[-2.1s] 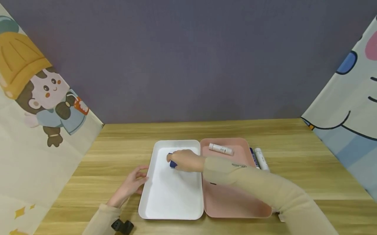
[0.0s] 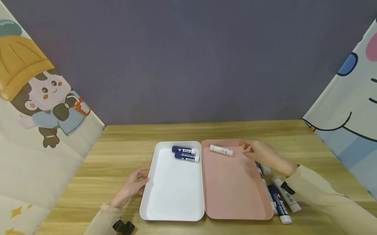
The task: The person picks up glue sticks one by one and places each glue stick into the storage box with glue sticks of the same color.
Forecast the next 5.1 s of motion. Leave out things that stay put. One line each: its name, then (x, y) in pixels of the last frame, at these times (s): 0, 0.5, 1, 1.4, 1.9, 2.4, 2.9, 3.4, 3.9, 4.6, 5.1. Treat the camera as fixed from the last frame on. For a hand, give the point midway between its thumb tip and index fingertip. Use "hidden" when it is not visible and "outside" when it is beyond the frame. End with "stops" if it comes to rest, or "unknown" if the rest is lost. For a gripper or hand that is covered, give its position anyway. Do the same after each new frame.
white glue stick: (266, 168) (266, 168) (266, 168) (266, 168) (264, 163) (264, 163) (265, 163) (266, 160) (265, 158) (256, 154) (247, 152)
right hand: (244, 149) (258, 149) (263, 152) (264, 154) (265, 157) (265, 158) (266, 157) (267, 153) (264, 150) (256, 146) (246, 145)

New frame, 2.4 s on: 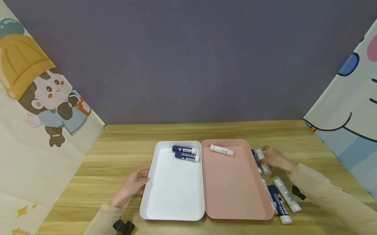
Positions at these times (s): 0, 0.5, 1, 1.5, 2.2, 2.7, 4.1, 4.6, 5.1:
white glue stick: (264, 163) (265, 162) (265, 159) (264, 157) (256, 153) (247, 151) hidden hidden hidden
right hand: (265, 158) (266, 157) (267, 153) (264, 150) (256, 146) (246, 145) unknown

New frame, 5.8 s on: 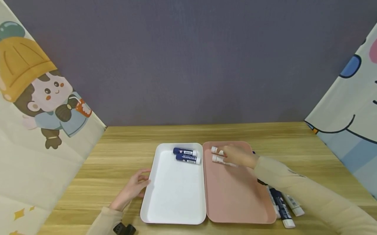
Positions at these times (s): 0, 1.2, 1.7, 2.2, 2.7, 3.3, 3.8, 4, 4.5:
right hand: (223, 158) (246, 158) (256, 159) (264, 158) stops

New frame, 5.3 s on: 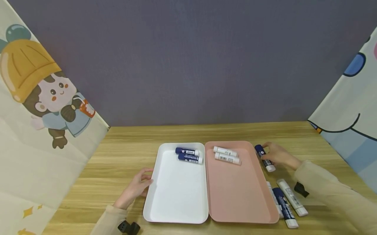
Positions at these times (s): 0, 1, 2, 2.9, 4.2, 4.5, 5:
blue glue stick: (265, 158) (249, 153) (222, 159) (204, 159) (181, 167) (176, 169) (175, 171)
right hand: (265, 153) (247, 148) (221, 153) (202, 154) (178, 165) (174, 166) (174, 170)

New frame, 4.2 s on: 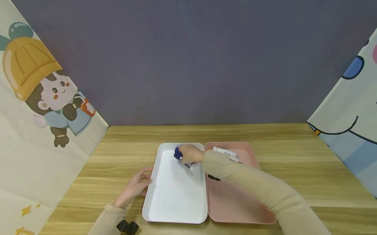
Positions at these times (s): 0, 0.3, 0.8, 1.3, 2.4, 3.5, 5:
blue glue stick: (185, 161) (180, 163) (180, 165) stops
right hand: (182, 160) (178, 161) (178, 165) (179, 167) (180, 161) (231, 151) (285, 175)

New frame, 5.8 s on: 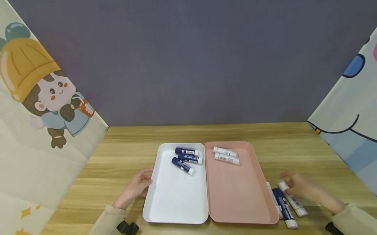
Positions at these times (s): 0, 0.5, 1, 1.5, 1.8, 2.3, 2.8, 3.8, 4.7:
white glue stick: (292, 198) (293, 198) (293, 193) (289, 183) (283, 178) (271, 171) (258, 170) (237, 170) (231, 171)
right hand: (287, 186) (288, 188) (288, 182) (284, 173) (278, 168) (265, 161) (251, 161) (230, 163) (223, 166)

